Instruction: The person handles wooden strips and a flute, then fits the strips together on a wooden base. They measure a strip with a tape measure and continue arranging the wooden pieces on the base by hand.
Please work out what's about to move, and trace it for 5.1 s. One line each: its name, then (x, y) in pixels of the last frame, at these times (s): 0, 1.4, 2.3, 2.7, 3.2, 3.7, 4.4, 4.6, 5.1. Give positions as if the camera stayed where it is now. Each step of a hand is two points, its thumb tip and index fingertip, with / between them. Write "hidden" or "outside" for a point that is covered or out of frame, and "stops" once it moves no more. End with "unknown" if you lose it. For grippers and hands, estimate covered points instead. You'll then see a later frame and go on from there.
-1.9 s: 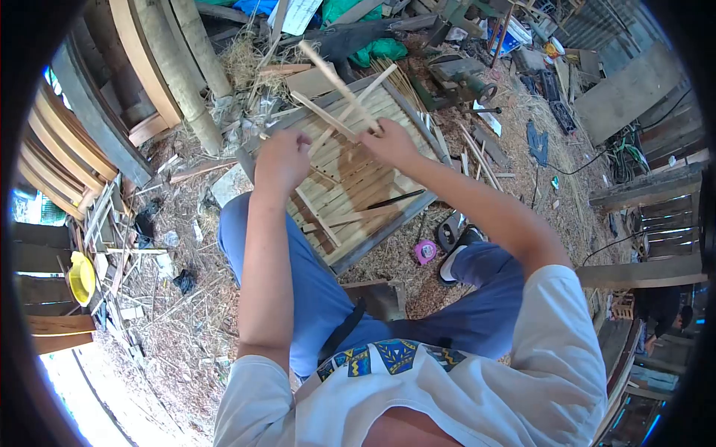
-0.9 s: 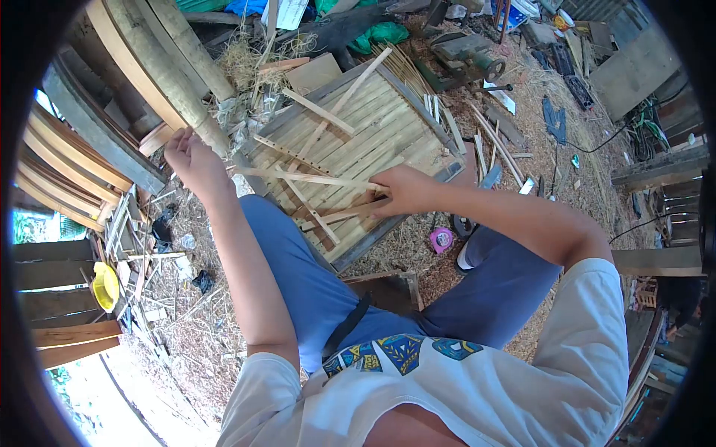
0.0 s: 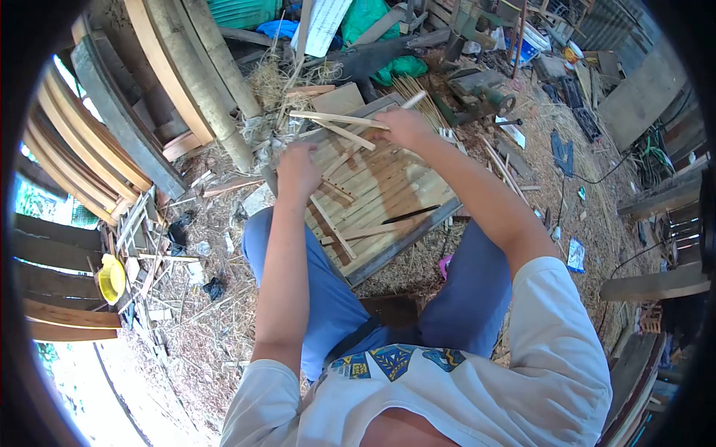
long thin wooden strip: (345, 120) (414, 144) (417, 155) stops
long thin wooden strip: (364, 143) (442, 170) (430, 160) stops
short wooden strip: (343, 133) (383, 151) stops
short wooden strip with holes: (330, 184) (328, 195) (228, 176) (235, 171) (231, 187) (246, 176) (252, 165) (251, 166) (243, 175)
short wooden strip with holes: (332, 227) (332, 227) (301, 170) (330, 190) (326, 229) (336, 238) (333, 264) (329, 260) (317, 256)
left hand: (306, 160)/(312, 147) (293, 175)/(286, 176) (248, 159)/(246, 157) (255, 151)/(249, 147) (248, 153)/(251, 146) (253, 150)/(248, 148) (265, 144)/(245, 118) (294, 205)/(233, 128) (299, 249)/(238, 144)
right hand: (378, 135)/(377, 123) (416, 156)/(424, 140) (328, 190)/(332, 183) (343, 210)/(344, 209) (351, 254)/(358, 244) (344, 260)/(345, 252) (343, 277)/(337, 267) (342, 275)/(336, 265) (339, 272)/(334, 261)

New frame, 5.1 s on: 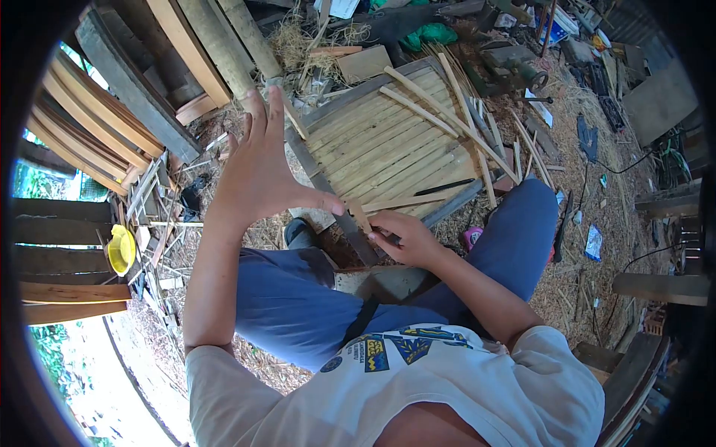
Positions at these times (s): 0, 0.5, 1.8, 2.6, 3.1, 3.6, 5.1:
short wooden strip: (420, 112) (420, 112) (415, 85) (450, 44) (442, 39) stops
short wooden strip with holes: (290, 113) (289, 112) (282, 114) (282, 104) (283, 102) (280, 104) (297, 96)
short wooden strip with holes: (359, 218) (349, 220) (341, 223) (341, 212) (340, 210) (336, 210) (352, 203)
left hand: (339, 210)/(270, 90) (333, 208)/(265, 89) (323, 205)/(263, 86) (326, 202)/(263, 84) (325, 201)/(263, 83) (323, 204)/(264, 81) (332, 192)/(277, 73)
right hand: (374, 237)/(370, 226) (370, 241)/(364, 226) (429, 105)/(436, 105) (436, 57)/(435, 52) (433, 55)/(433, 46) (430, 60)/(428, 48) (430, 61)/(432, 51)

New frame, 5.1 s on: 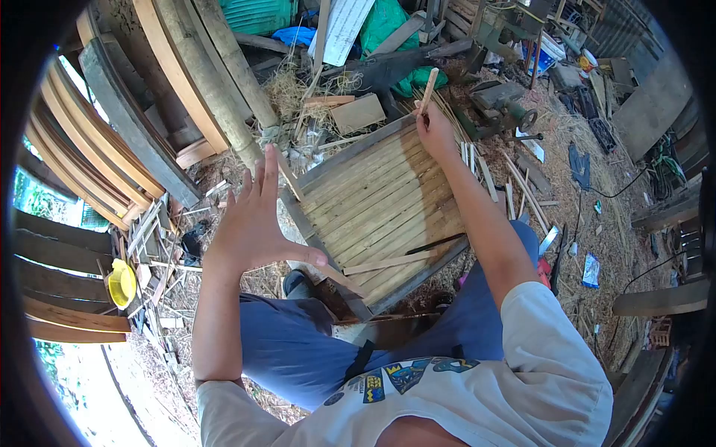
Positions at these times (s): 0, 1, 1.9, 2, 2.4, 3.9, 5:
long thin wooden strip: (445, 180) (445, 180) (445, 180) (445, 180) (445, 180) (431, 269) (434, 268)
short wooden strip: (427, 95) (376, 158) (386, 192) stops
short wooden strip with holes: (288, 174) (286, 189) (290, 191) (293, 191) (300, 191) (292, 205) (294, 205)
short wooden strip with holes: (342, 279) (343, 288) (346, 287) (345, 287) (351, 284) (345, 297) (345, 297)
flat wooden slat: (387, 263) (387, 263) (421, 218) (440, 202) (392, 255) stops
left hand: (324, 266)/(268, 148) (330, 269)/(274, 155) (329, 270)/(274, 153) (330, 271)/(276, 153) (337, 266)/(287, 150) (333, 287)/(284, 169) (334, 286)/(286, 168)
right hand: (419, 117)/(420, 107) (415, 172)/(409, 162) (426, 230)/(422, 219) (443, 213)/(441, 199) (430, 206)/(432, 194) (461, 242)/(458, 235) (463, 237)/(461, 231)

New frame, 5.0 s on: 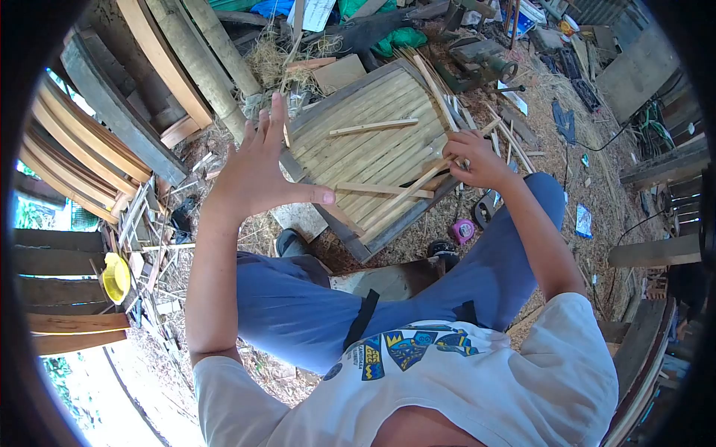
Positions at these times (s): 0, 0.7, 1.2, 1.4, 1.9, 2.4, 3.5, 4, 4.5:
long thin wooden strip: (431, 178) (433, 173) (435, 167) (436, 156) (439, 140) (438, 132) (434, 132) stops
right hand: (455, 164)/(452, 158) (454, 163)/(452, 156) (460, 154)/(459, 148) (472, 142)/(469, 135) (468, 118)/(470, 120) (462, 117)/(462, 113) (459, 124)/(456, 113) (452, 127)/(451, 116) (450, 125)/(450, 113)

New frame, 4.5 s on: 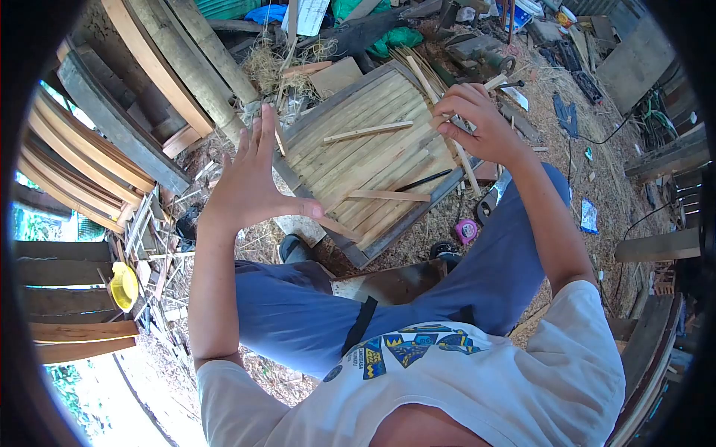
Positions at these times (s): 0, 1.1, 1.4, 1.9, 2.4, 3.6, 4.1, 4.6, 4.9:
long thin wooden strip: (416, 139) (412, 138) (408, 136) (405, 135) (405, 142) (392, 150) stops
short wooden strip with holes: hidden (275, 132) (272, 132) (272, 131) (272, 130) (258, 129) stops
short wooden strip with holes: hidden (337, 226) (339, 224) (338, 219) (339, 218) (331, 227) (322, 226) (308, 199) (306, 203)
right hand: (440, 128)/(440, 116) (438, 129)/(435, 116) (431, 123)/(430, 115) (431, 124)/(429, 114) (394, 154)/(389, 139) (361, 250)/(362, 239) (360, 250)/(355, 239) (355, 240)/(347, 217) (358, 246)/(353, 226)

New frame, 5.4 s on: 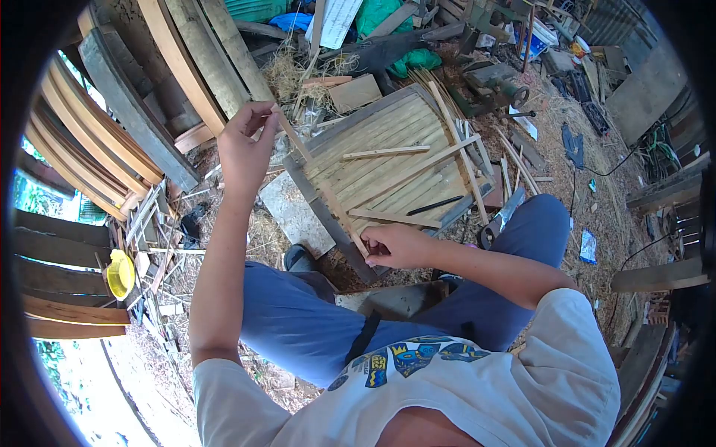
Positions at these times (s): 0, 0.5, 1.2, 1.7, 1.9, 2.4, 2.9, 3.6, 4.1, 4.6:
long thin wooden strip: (411, 173) (411, 173) (418, 170) (418, 168) (417, 159) (450, 111) (440, 108) (412, 88) (407, 88) (406, 86)
short wooden strip with holes: (293, 136) (297, 139) (301, 142) (303, 141) (303, 142) (306, 148) (309, 147) (319, 151) stops
left hand: (274, 116)/(271, 106) (279, 120)/(276, 107) (287, 120)/(282, 113) (286, 118)/(280, 105) (285, 118)/(281, 108) (292, 123)/(290, 113) (296, 126)/(295, 117) (312, 127)/(307, 118) (314, 129)/(309, 115) (316, 127)/(312, 115)
right hand: (370, 266)/(368, 246) (369, 261)/(370, 240) (376, 212)/(365, 198) (387, 199)/(379, 192) (396, 182)/(383, 176) (419, 141)/(401, 136) (419, 122)/(402, 115) (395, 104)/(376, 97) (392, 103)/(375, 95) (390, 100)/(373, 94)

